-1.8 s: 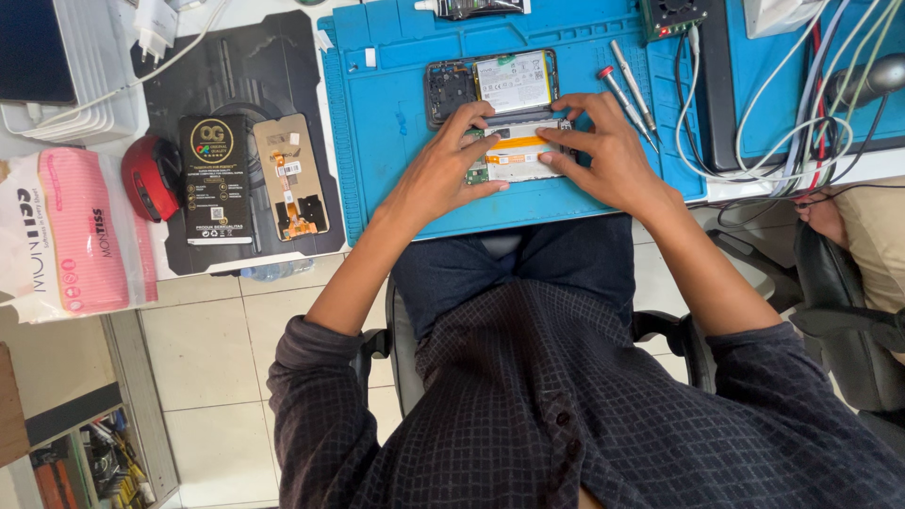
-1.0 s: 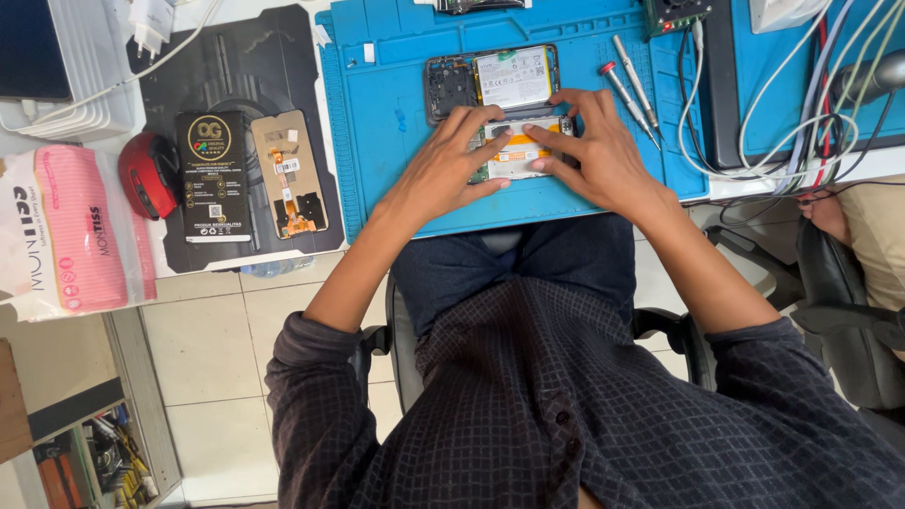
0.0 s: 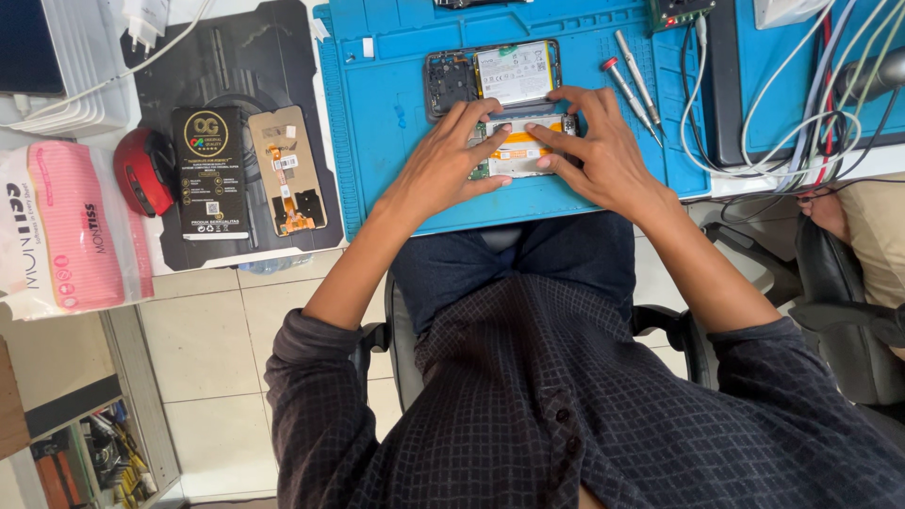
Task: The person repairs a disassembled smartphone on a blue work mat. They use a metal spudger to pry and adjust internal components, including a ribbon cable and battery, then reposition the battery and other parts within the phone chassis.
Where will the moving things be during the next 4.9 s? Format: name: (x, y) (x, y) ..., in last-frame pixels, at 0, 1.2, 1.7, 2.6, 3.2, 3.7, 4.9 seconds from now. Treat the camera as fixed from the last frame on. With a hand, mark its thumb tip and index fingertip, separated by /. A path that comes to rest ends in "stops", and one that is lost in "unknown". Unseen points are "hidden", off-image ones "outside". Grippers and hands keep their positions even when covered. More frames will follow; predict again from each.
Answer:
left hand: (505, 185)/(507, 133) (495, 185)/(490, 155) (498, 185)/(498, 156) (509, 191)/(509, 137) (505, 183)/(501, 162) (482, 177)/(517, 162) (502, 191)/(504, 176)
right hand: (538, 166)/(531, 131) (541, 182)/(538, 164) (540, 182)/(542, 161) (537, 182)/(535, 138) (540, 178)/(540, 156) (548, 178)/(532, 165) (547, 180)/(557, 157)

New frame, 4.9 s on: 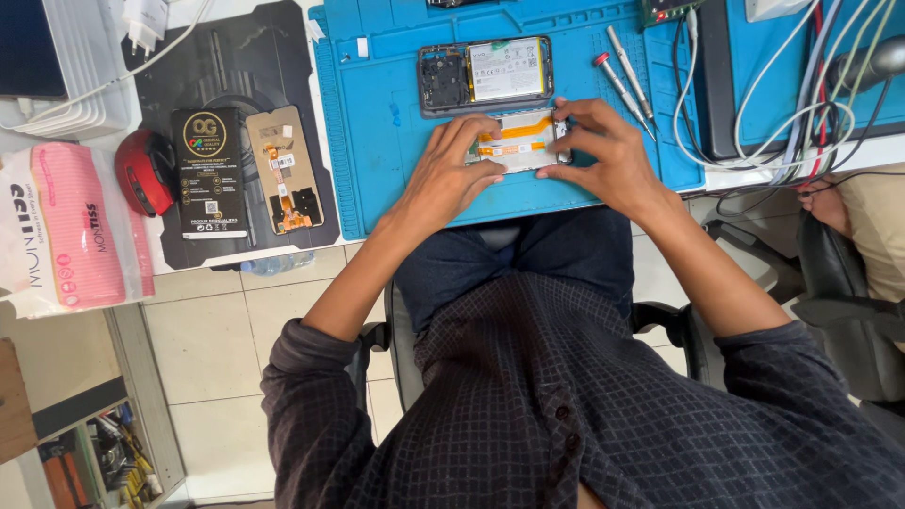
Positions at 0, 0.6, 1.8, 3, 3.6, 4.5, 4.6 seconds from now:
white phone battery with green tab: (505, 69) (505, 69) (505, 69) (505, 69) (504, 72) (515, 75) (511, 98)
left hand: (498, 189)/(501, 174) (502, 188)/(501, 176) (509, 186)/(509, 168) (499, 170)/(503, 148) (479, 107)/outside (491, 126)/(478, 40) (492, 151)/(478, 63)
right hand: (544, 177)/(554, 154) (544, 173)/(547, 149) (543, 173)/(546, 150) (546, 169)/(556, 144) (521, 89)/(549, 58) (543, 70)/(559, 39) (545, 96)/(548, 47)

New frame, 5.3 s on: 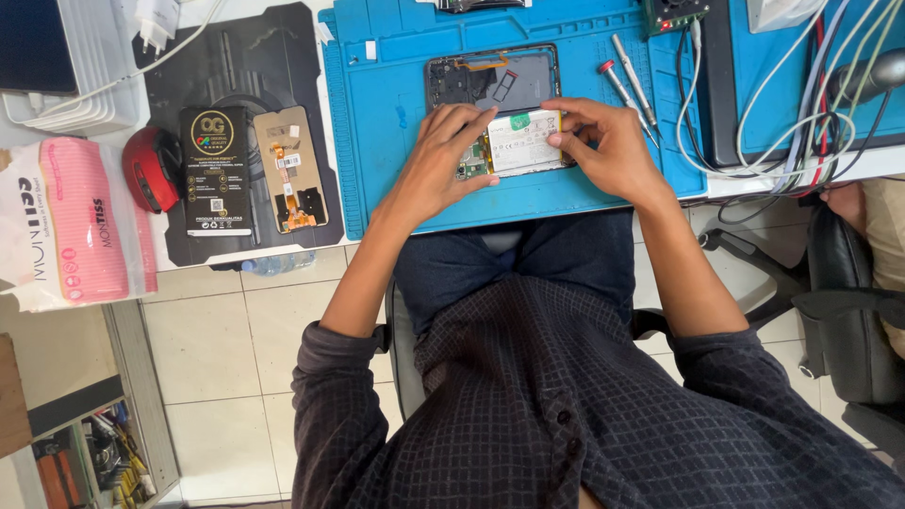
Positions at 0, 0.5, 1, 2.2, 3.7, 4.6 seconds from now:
left hand: (495, 188)/(496, 110) (492, 187)/(497, 115) (493, 183)/(496, 118) (494, 188)/(493, 123) (495, 186)/(486, 128) (493, 187)/(472, 156)
right hand: (550, 141)/(543, 106) (547, 149)/(541, 114) (547, 153)/(541, 115) (549, 159)/(539, 118) (549, 159)/(542, 116) (548, 142)/(556, 121)

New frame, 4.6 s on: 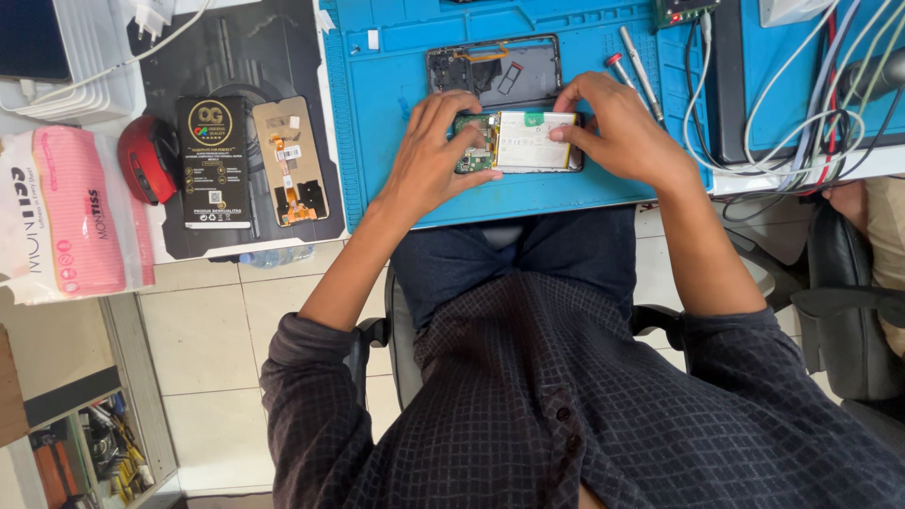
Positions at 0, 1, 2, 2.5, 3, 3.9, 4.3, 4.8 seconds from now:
left hand: (495, 180)/(474, 147) (489, 187)/(484, 158) (495, 181)/(500, 99) (494, 183)/(500, 103) (491, 184)/(495, 124) stops
right hand: (553, 135)/(561, 114) (561, 105)/(545, 99) (547, 122)/(536, 103) (535, 150)/(534, 109) (536, 152)/(546, 107) (551, 131)/(553, 105) (539, 171)/(537, 137) (542, 171)/(540, 139)

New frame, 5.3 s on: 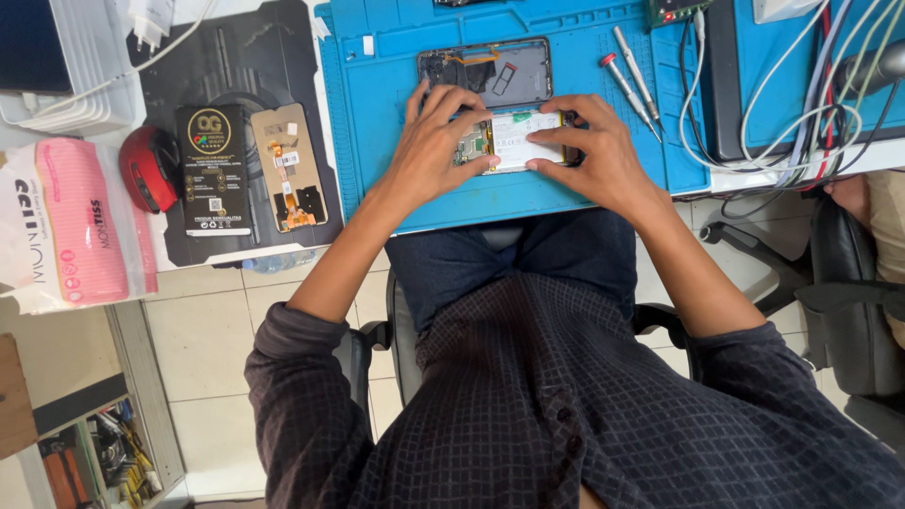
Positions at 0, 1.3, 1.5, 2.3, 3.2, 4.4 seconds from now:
white phone battery with green tab: (527, 141) (526, 140) (526, 141) (589, 87) (570, 106) (519, 137)
thin orange ribbon cable with white label: hidden hidden hidden (517, 146) (523, 146) (478, 54)
left hand: (495, 168)/(490, 117) (496, 167)/(491, 121) (498, 173)/(492, 120) (464, 104)/(466, 83) (509, 147)/(506, 139) (453, 51)/(462, 42)
right hand: (534, 166)/(531, 137) (527, 174)/(523, 141) (527, 173)/(525, 124) (594, 74)/(596, 53) (578, 82)/(562, 78) (527, 116)/(520, 104)

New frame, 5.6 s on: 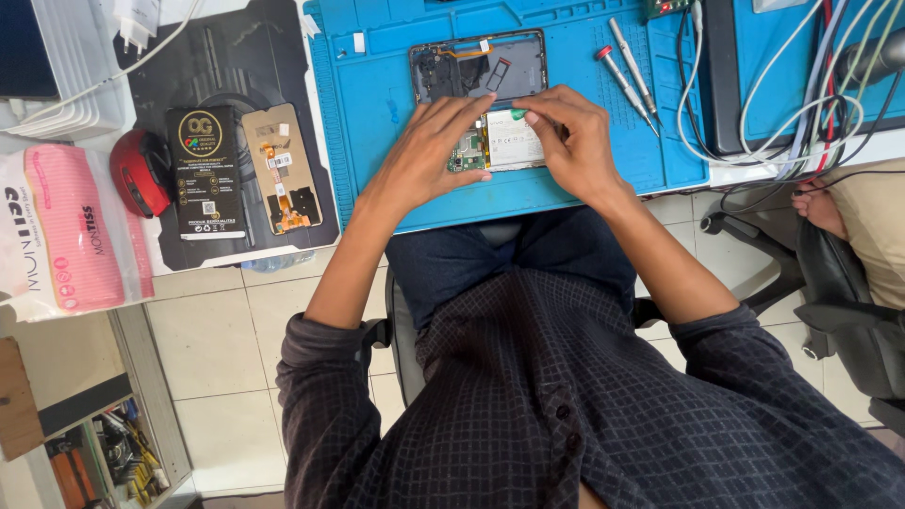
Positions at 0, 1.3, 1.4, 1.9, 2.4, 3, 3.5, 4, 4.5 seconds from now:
left hand: (486, 186)/(491, 95) (485, 183)/(489, 104) (486, 183)/(488, 106) (489, 186)/(491, 117) (490, 184)/(493, 120) (487, 173)/(484, 112) (484, 168)/(485, 109) (488, 163)/(484, 100) (493, 164)/(488, 107)
right hand: (531, 115)/(517, 102) (532, 115)/(519, 102) (533, 115)/(518, 100) (528, 129)/(520, 109) (528, 137)/(525, 109) (530, 165)/(529, 123) (527, 166)/(526, 120) (530, 158)/(526, 112) (539, 160)/(529, 108)

